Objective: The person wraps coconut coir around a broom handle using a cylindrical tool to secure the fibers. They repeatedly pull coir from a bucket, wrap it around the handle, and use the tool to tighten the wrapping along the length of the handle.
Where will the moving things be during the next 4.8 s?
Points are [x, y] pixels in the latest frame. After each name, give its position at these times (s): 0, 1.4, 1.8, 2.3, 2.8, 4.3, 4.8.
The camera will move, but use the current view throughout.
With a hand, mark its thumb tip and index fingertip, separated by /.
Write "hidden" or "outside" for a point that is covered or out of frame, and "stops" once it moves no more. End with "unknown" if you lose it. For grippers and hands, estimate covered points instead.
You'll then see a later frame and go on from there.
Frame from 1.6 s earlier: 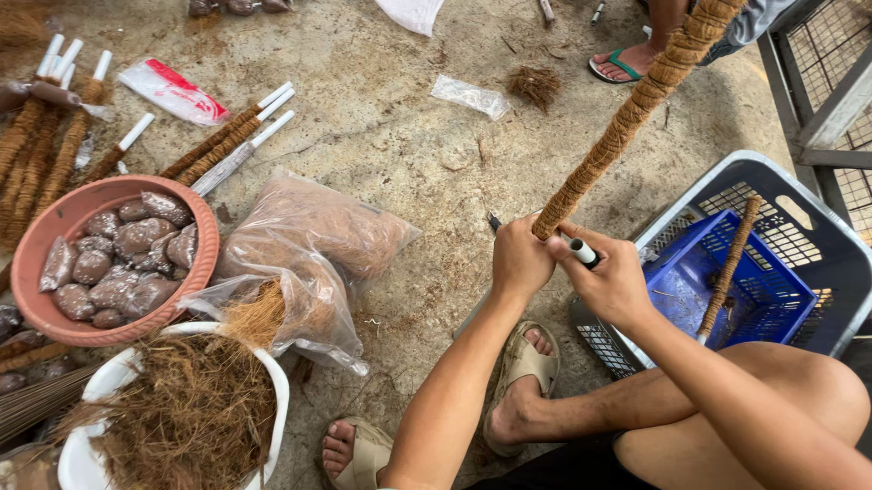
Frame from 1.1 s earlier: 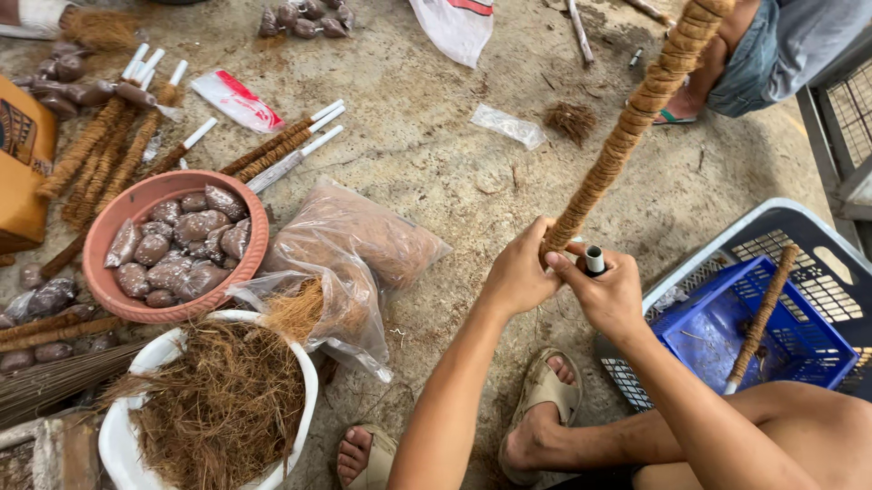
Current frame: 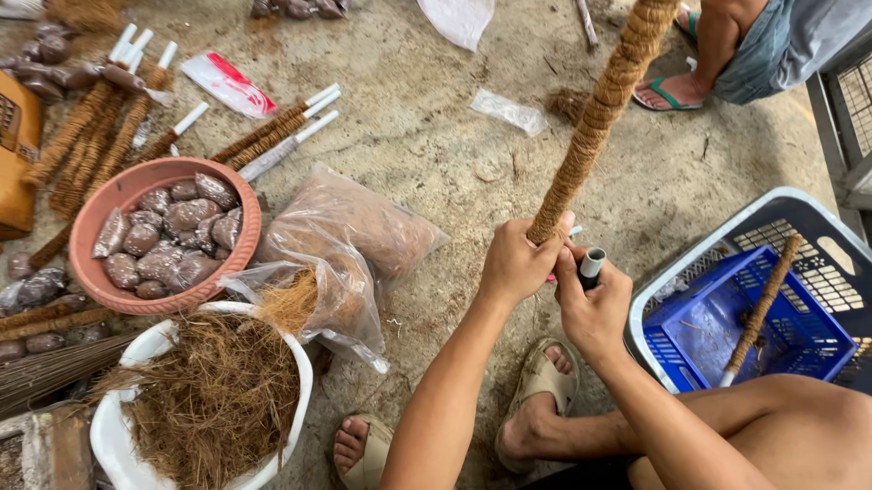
coir-wrapped pole: [556, 204] [540, 222] [542, 230] [523, 220] [601, 265] [602, 270] [542, 183]
short pipe spool of black thread: [591, 267] [618, 216] [613, 233] [588, 263] [540, 333] [598, 222] [573, 185]
left hand: [570, 226]/[563, 253] [561, 246]/[530, 274] [555, 247]/[532, 281] [535, 228]/[519, 268] [585, 262]/[571, 288] [590, 256]/[574, 262] [554, 200]/[527, 237]
right hand: [564, 252]/[559, 265] [586, 204]/[578, 221] [581, 220]/[597, 260] [559, 248]/[585, 281] [559, 325]/[561, 310] [569, 235]/[583, 256] [549, 200]/[562, 212]

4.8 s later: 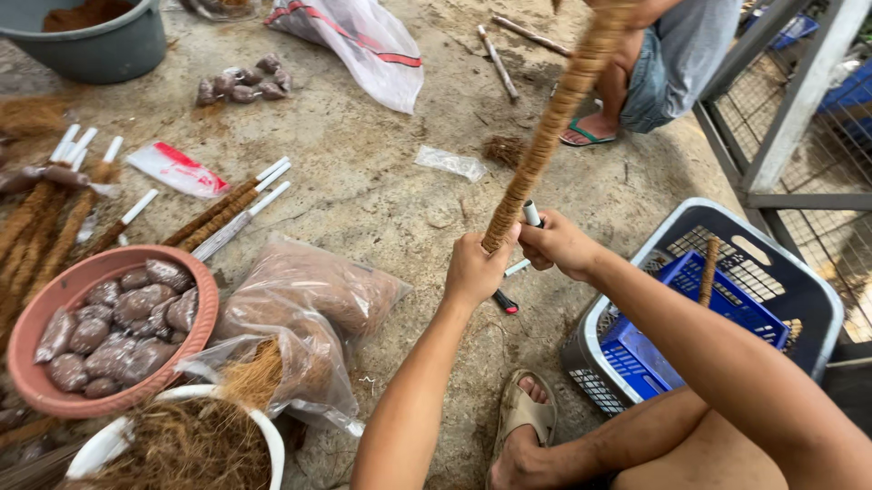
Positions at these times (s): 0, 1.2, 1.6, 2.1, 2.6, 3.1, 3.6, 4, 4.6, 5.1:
coir-wrapped pole: [504, 218] [482, 221] [485, 222] [487, 230] [573, 293] [610, 367] [525, 236] [465, 234] [424, 244] [410, 259]
short pipe spool of black thread: [533, 215] [525, 213] [523, 214] [556, 243] [542, 276] [613, 300] [579, 257] [498, 254] [436, 258] [435, 269]
left hand: [517, 231]/[499, 268] [458, 241]/[488, 234] [481, 243]/[485, 239] [492, 248]/[489, 245] [570, 309]/[547, 307] [602, 382]/[567, 351] [533, 247]/[528, 259] [455, 248]/[458, 247] [431, 266]/[424, 272] [400, 264]/[429, 291]
right hand: [514, 232]/[527, 241] [501, 215]/[517, 232] [500, 218]/[515, 235] [528, 243]/[544, 268] [558, 286]/[557, 268] [594, 325]/[634, 339] [549, 264]/[560, 284] [479, 256]/[497, 269] [418, 260]/[433, 274] [417, 274]/[434, 282]

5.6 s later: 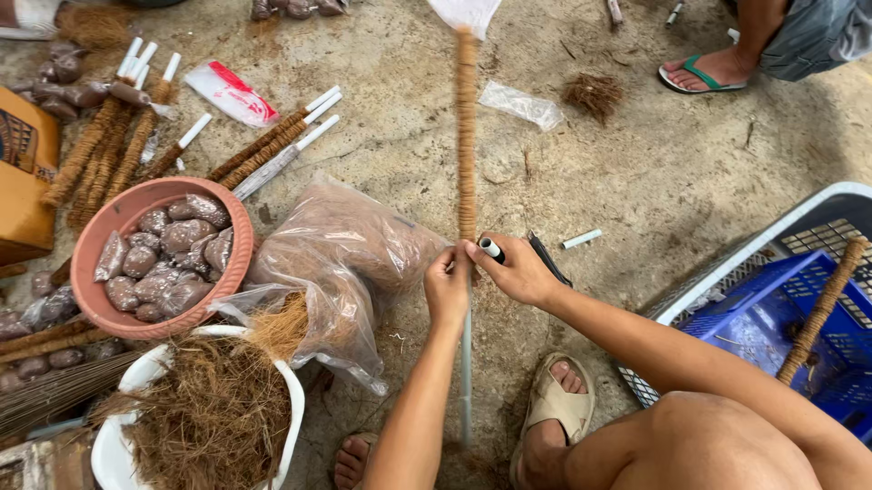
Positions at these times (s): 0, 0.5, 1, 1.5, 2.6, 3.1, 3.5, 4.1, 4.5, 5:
coir-wrapped pole: [466, 231] [479, 247] [473, 266] [484, 265] [477, 294] [479, 276] [484, 277] [484, 266] [492, 254] [504, 261]
short pipe spool of black thread: [492, 249] [505, 256] [500, 266] [509, 269] [492, 287] [482, 295] [492, 295] [478, 288] [486, 275] [460, 330]
left hand: [465, 245]/[476, 256] [456, 265]/[481, 266] [459, 262]/[485, 273] [470, 265]/[484, 264] [471, 290]/[461, 285] [495, 289]/[482, 287] [502, 296]/[487, 291] [478, 292]/[477, 286] [480, 278]/[486, 290] [488, 318]/[479, 347]
right hand: [468, 249]/[479, 265] [478, 259]/[487, 272] [477, 274]/[489, 284] [495, 275]/[494, 283] [495, 281]/[496, 287] [492, 284]/[497, 286] [497, 280]/[494, 282] [484, 265]/[483, 280] [489, 241]/[491, 252] [506, 231]/[505, 236]

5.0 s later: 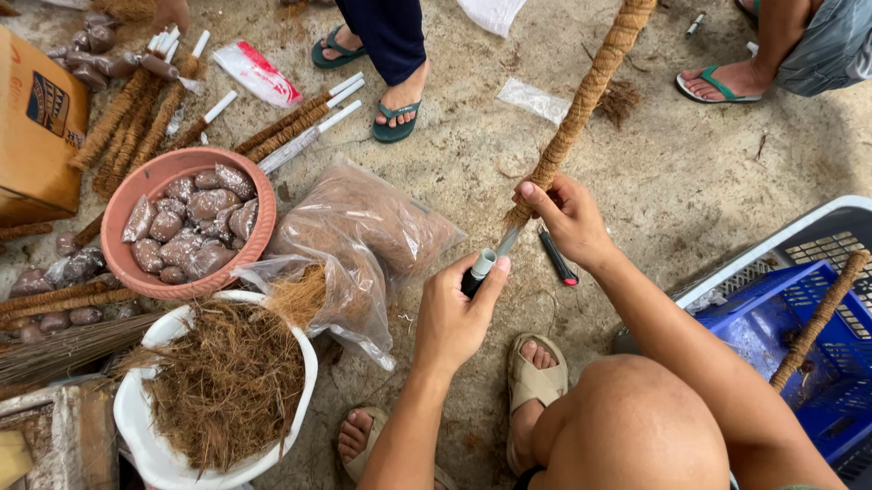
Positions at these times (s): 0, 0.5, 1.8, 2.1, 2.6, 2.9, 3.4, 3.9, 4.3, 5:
coir-wrapped pole: [522, 211] [435, 257] [504, 272] [473, 290] [450, 345] stops
short pipe spool of black thread: [477, 274] [430, 326] [501, 312] [466, 301] [420, 322] [436, 323] [402, 348] stops
tuft of golden coir fiber: [297, 295] [297, 295] [297, 295] [297, 295] [297, 295] [297, 295] [312, 285] [326, 275] [325, 283] [332, 282]
left hand: [505, 261]/[494, 292] [478, 302]/[468, 326] [527, 312]/[519, 327] [501, 291]/[489, 292] [440, 319]/[432, 327] [455, 327]/[433, 316] [319, 263]/[310, 265] [313, 282]/[305, 277] [296, 279]/[292, 279] [296, 288]/[280, 298]
right hand: [524, 189]/[522, 197] [515, 201]/[521, 205] [520, 264]/[522, 271] [513, 289]/[511, 285] [500, 299]/[502, 298] [486, 325]/[487, 321] [480, 328]/[481, 326] [390, 306]/[373, 289] [342, 313]/[333, 284] [346, 266]/[346, 261]

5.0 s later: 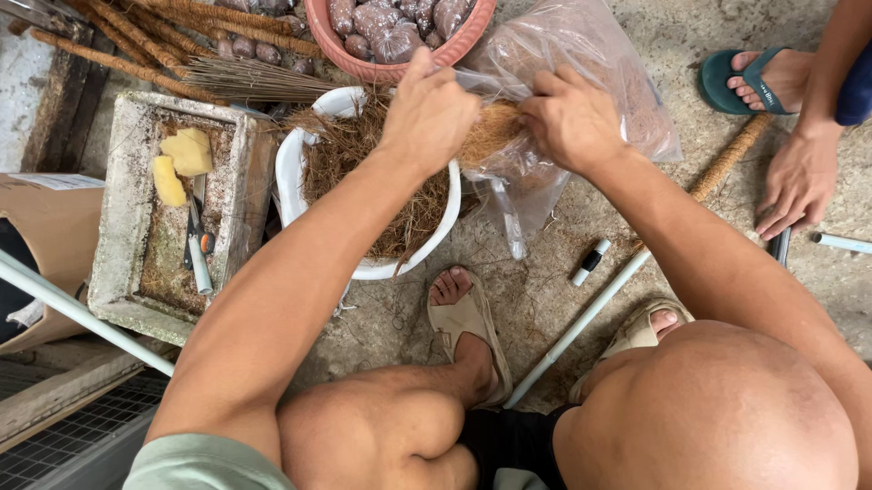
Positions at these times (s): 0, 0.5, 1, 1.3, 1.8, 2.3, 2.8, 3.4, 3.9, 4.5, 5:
tuft of golden coir fiber: [488, 132] [481, 134] [474, 145] [455, 135] [448, 139] [426, 145] [380, 88] [483, 40] [494, 98] [472, 166] [475, 182]
left hand: [462, 123]/[441, 127] [444, 130]/[436, 138] [449, 147]/[458, 133] [427, 125]/[425, 116] [459, 154]/[442, 131] [428, 156]/[427, 132] [375, 93]/[378, 90] outside [471, 97]/[464, 138] [461, 168]/[462, 157] [470, 161]/[503, 125]
right hand: [524, 119]/[526, 113] [532, 124]/[533, 115] [504, 149]/[498, 125] [524, 133]/[529, 127] [473, 176]/[472, 122] [498, 159]/[479, 132] [502, 172]/[489, 122] [509, 8]/[501, 10] [495, 96]/[500, 105] [477, 174]/[467, 174] [478, 170]/[463, 178]

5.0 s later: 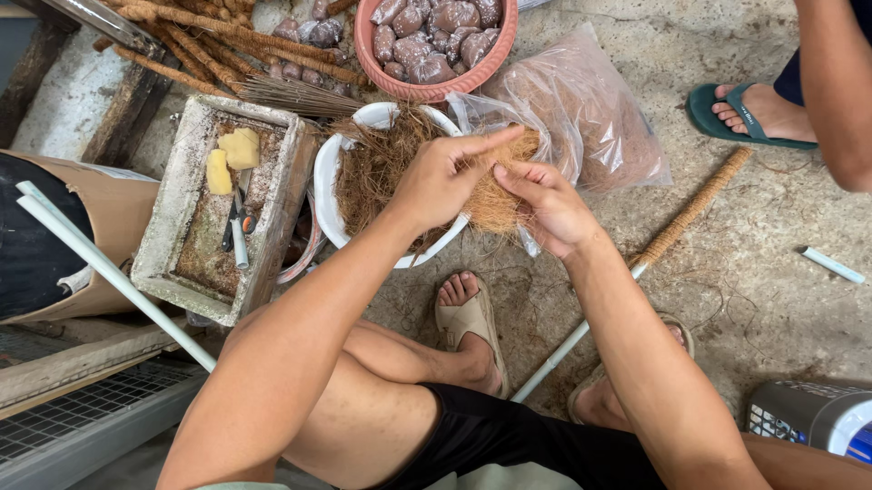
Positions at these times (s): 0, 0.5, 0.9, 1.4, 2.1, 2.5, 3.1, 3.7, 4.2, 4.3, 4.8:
tuft of golden coir fiber: [499, 184] [503, 165] [500, 169] [495, 172] [500, 178] [500, 179] [497, 173] [498, 178] [494, 163] [492, 159] [494, 168]
left hand: [497, 160]/[527, 129] [504, 203]/[525, 151] [501, 149]/[462, 96] [496, 172]/[489, 169] [505, 156]/[511, 139] [501, 160]/[505, 131] [497, 165]/[494, 157] [495, 164]/[501, 174] [488, 160]/[485, 167] [483, 159]/[478, 166] [492, 164]/[489, 173]
right hand: [502, 172]/[489, 179] [519, 151]/[499, 156] [515, 161]/[503, 149] [501, 164]/[491, 152] [510, 158]/[497, 156] [511, 162]/[499, 158] [501, 167]/[500, 164] [510, 164]/[502, 159] [526, 142]/[523, 119] [537, 133]/[538, 110] [504, 158]/[501, 158]

